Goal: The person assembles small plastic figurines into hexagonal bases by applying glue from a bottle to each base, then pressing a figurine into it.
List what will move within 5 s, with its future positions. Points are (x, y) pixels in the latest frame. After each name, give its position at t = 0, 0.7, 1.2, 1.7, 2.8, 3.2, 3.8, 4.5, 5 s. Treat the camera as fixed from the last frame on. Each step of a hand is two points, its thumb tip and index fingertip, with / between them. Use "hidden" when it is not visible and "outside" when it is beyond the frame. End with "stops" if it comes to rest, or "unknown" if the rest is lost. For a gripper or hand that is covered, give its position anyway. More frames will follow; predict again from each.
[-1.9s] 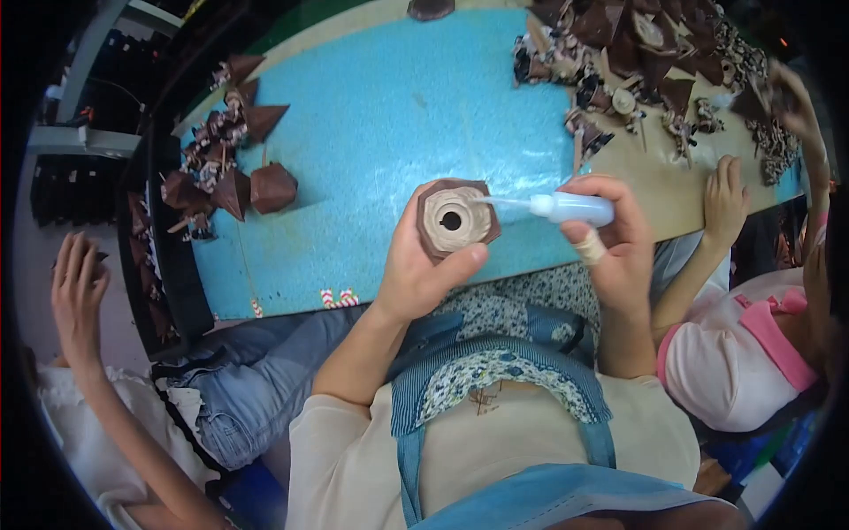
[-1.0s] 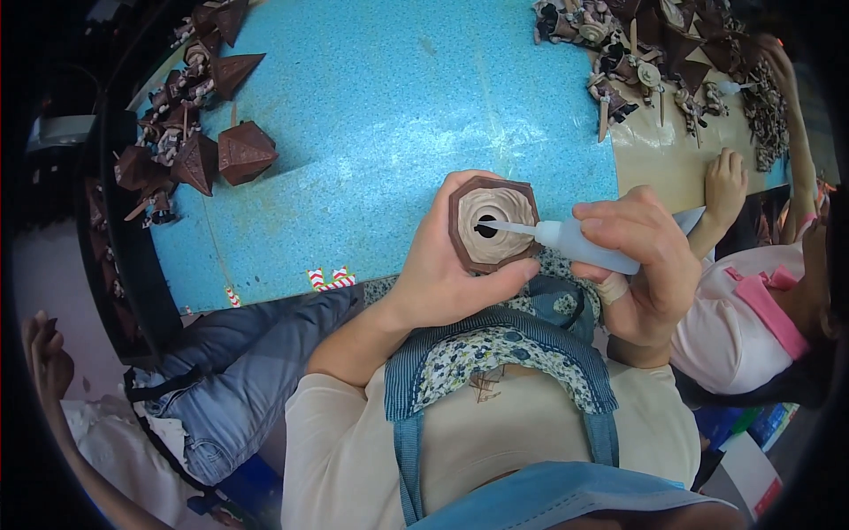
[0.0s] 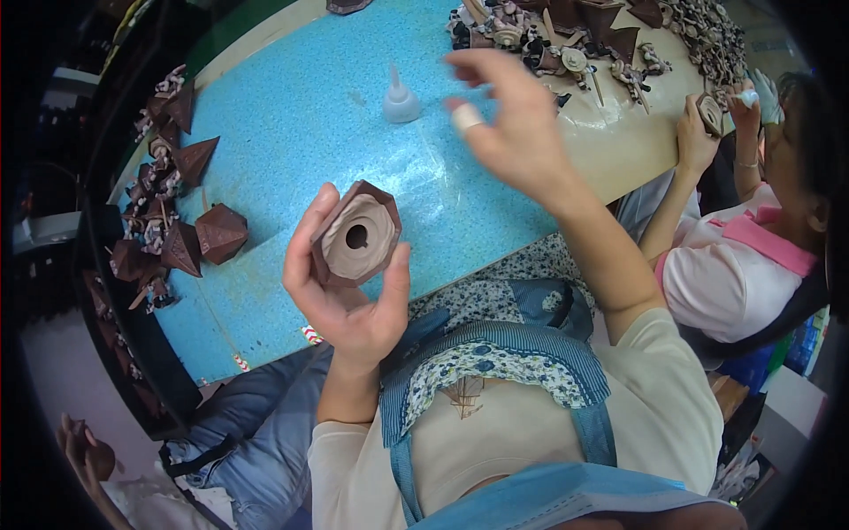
translucent glue bottle: (399, 102) (399, 102) (399, 102) (399, 102) (399, 102) (399, 102) (488, 108) (554, 185) (510, 242)
brown hexagonal base: (357, 235) (411, 219) (419, 248) (428, 238) (474, 259) (335, 232) (202, 185) stops
brown hexagonal base: (348, 4) hidden hidden hidden hidden hidden outside (426, 226) (437, 247)
small plastic figurine: hidden (531, 129) (506, 223) (539, 211) (506, 243) (300, 187) hidden hidden hidden
left hand: (409, 251)/(312, 214) (468, 226)/(354, 221) (493, 259)/(431, 205) (492, 279)/(440, 211) (513, 302)/(491, 225) (325, 283)/(354, 191) (364, 2)/outside (469, 258)/(434, 190) (486, 285)/(441, 204)
right hand: (461, 102)/(461, 67) (524, 147)/(529, 105) (496, 251)/(488, 205) (525, 242)/(522, 191) (508, 268)/(485, 228) (474, 159)/(441, 87) (475, 134)/(465, 103) (546, 204)/(547, 159) (527, 260)/(524, 215)

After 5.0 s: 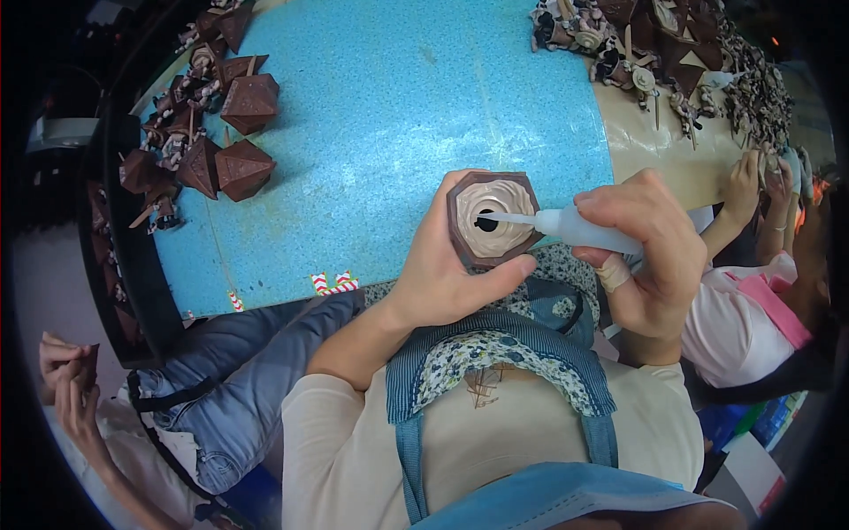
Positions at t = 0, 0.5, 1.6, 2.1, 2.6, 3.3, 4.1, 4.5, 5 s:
translucent glue bottle: (584, 228) (605, 207) (461, 65) (445, 62) stops
brown hexagonal base: (492, 219) (479, 218) (385, 180) (405, 156) (418, 191) (465, 202) (512, 231) (501, 261) (487, 247)
small plastic figurine: hidden hidden (618, 67) (556, 51) (552, 139) (547, 203) (541, 240) (521, 275) (514, 238)
left hand: (528, 269)/(499, 178) (519, 267)/(487, 188) (425, 213)/(363, 123) (447, 175)/(357, 128) (475, 171)/(371, 191) (524, 251)/(470, 153) (543, 277)/(523, 194) (532, 304)/(517, 219) (490, 310)/(511, 227)
right hand: (579, 253)/(592, 207) (591, 230)/(605, 193) (463, 94)/(454, 54) (551, 70)/(554, 52) (557, 155)/(586, 125) (540, 235)/(530, 187) (548, 260)/(547, 230) (519, 287)/(526, 265) (541, 237)/(501, 209)

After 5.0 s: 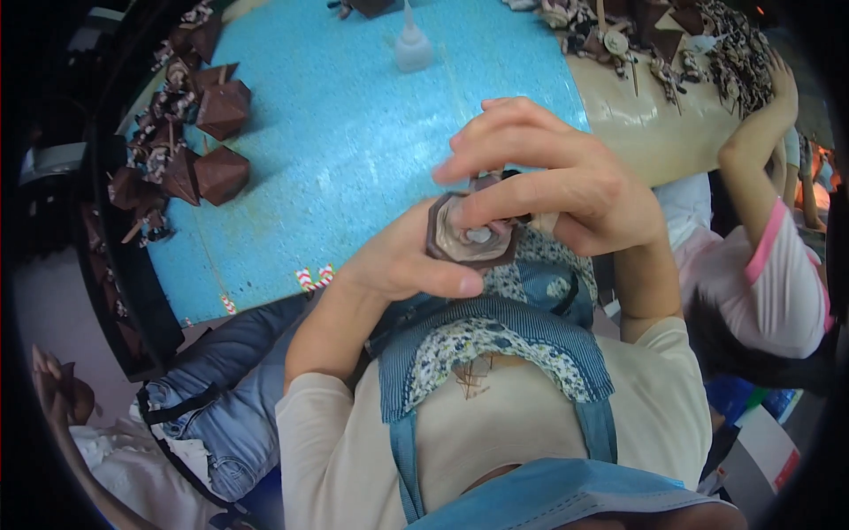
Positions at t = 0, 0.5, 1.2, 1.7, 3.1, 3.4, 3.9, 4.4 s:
translucent glue bottle: (413, 48) (444, 49) (564, 139) (585, 136) (581, 204) (581, 204) (585, 145) (517, 134)
brown hexagonal base: (471, 229) (187, 126) stops
brown hexagonal base: hidden hidden hidden (430, 16) (488, 199) (487, 203) (472, 212) (383, 180)
left hand: (474, 292)/(494, 208) (370, 58)/(366, 28) outside (421, 21)/(418, 6) (534, 250)/(498, 160) (532, 254)/(499, 167) (515, 257)/(479, 183) (437, 219)/(366, 139)
right hand: (521, 214)/(474, 187) (442, 75)/(437, 41) (551, 152)/(559, 127) (562, 152)/(565, 118) (585, 227)/(589, 182) (585, 232)/(587, 187) (582, 169)/(593, 120) (515, 164)/(511, 110)

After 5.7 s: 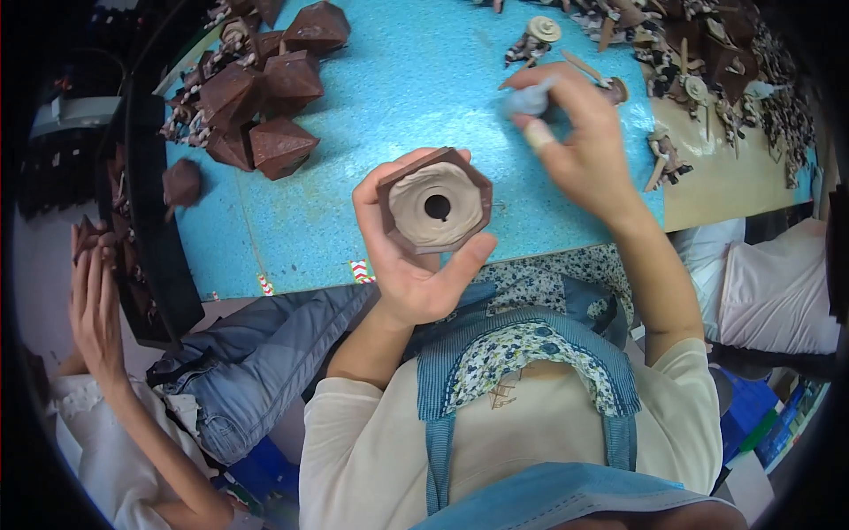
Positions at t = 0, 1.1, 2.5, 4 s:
translucent glue bottle: (528, 101) (519, 103) (519, 103) (571, 170)
brown hexagonal base: (435, 201) (483, 223) (558, 254) hidden
small plastic figurine: (667, 156) (587, 226) (597, 246) hidden
left hand: (488, 242)/(399, 159) (566, 253)/(521, 191) (584, 322)/(589, 239) outside
right hand: (525, 126)/(517, 86) (568, 252)/(585, 206) (601, 279)/(589, 228) (561, 192)/(568, 156)

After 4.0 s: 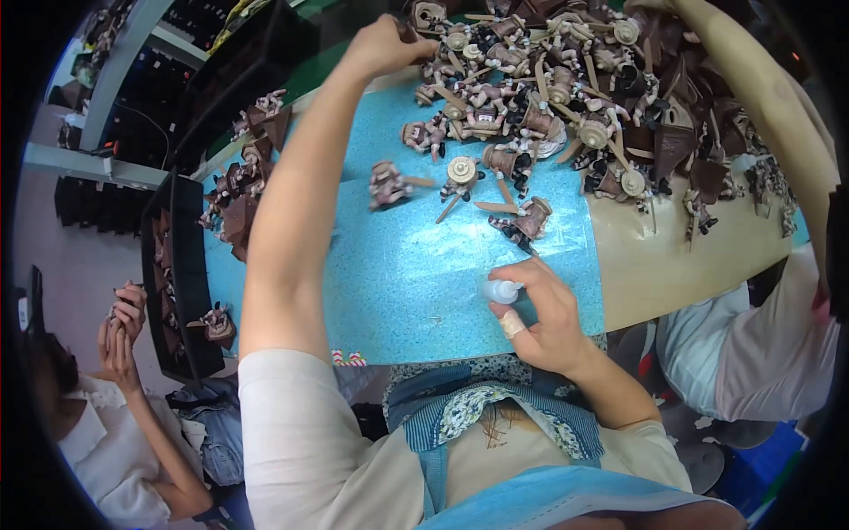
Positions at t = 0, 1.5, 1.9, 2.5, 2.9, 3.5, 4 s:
translucent glue bottle: (501, 290) (528, 372) (525, 371) (547, 357) (624, 263) (604, 260) (604, 260)
brown hexagonal base: (405, 33) (464, 345) (464, 345) (458, 345) (450, 337) (342, 298) (333, 313)
small plastic figurine: (390, 185) (390, 185) (390, 185) (390, 185) (390, 185) (390, 185) (433, 256)
left hand: (430, 47)/(398, 39) (479, 403)/(485, 318) (482, 402)/(488, 318) (478, 396)/(482, 323) (471, 376)/(452, 309) (378, 306)/(308, 276) (382, 300)/(293, 311)
right hand: (500, 306)/(500, 278) (518, 390)/(532, 359) (525, 383)/(524, 359) (540, 371)/(555, 342) (606, 275)/(623, 241) (403, 214)/(426, 177) (434, 267)/(422, 255)

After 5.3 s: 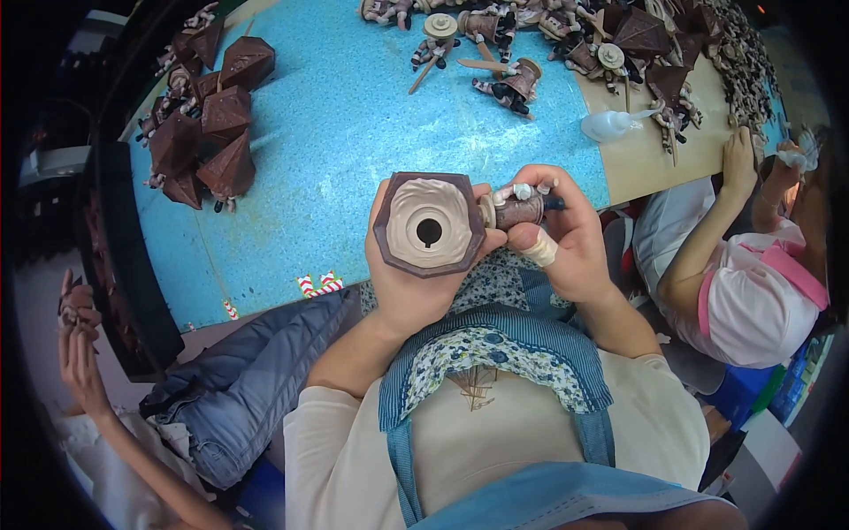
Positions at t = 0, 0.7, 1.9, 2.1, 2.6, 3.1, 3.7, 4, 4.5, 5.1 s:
translucent glue bottle: (609, 125) (609, 125) (609, 125) (609, 125) (609, 125) (609, 125) (609, 125) (609, 125) (606, 121) (625, 135)
brown hexagonal base: (428, 224) (494, 249) (511, 264) (494, 258) (291, 180) (503, 243) (479, 230) (481, 255) (287, 125) (287, 125)
small plastic figurine: (517, 205) (545, 238) (515, 249) (502, 228) (263, 150) (513, 232) (500, 226) (493, 253) hidden hidden
left hand: (501, 243)/(457, 187) (530, 285)/(510, 196) (512, 323)/(529, 230) (507, 311)/(511, 220) (347, 206)/(330, 145) (517, 287)/(497, 210) (518, 256)/(474, 186) (498, 296)/(483, 211) (529, 127)/(511, 71) (571, 53)/(592, 28)
right hand: (510, 235)/(510, 185) (535, 258)/(536, 227) (538, 255)/(502, 222) (522, 267)/(484, 229) (610, 181)/(650, 144) (508, 211)/(483, 184) (500, 196)/(471, 147) (477, 240)/(438, 200) (584, 137)/(615, 109) (603, 129)/(622, 98)

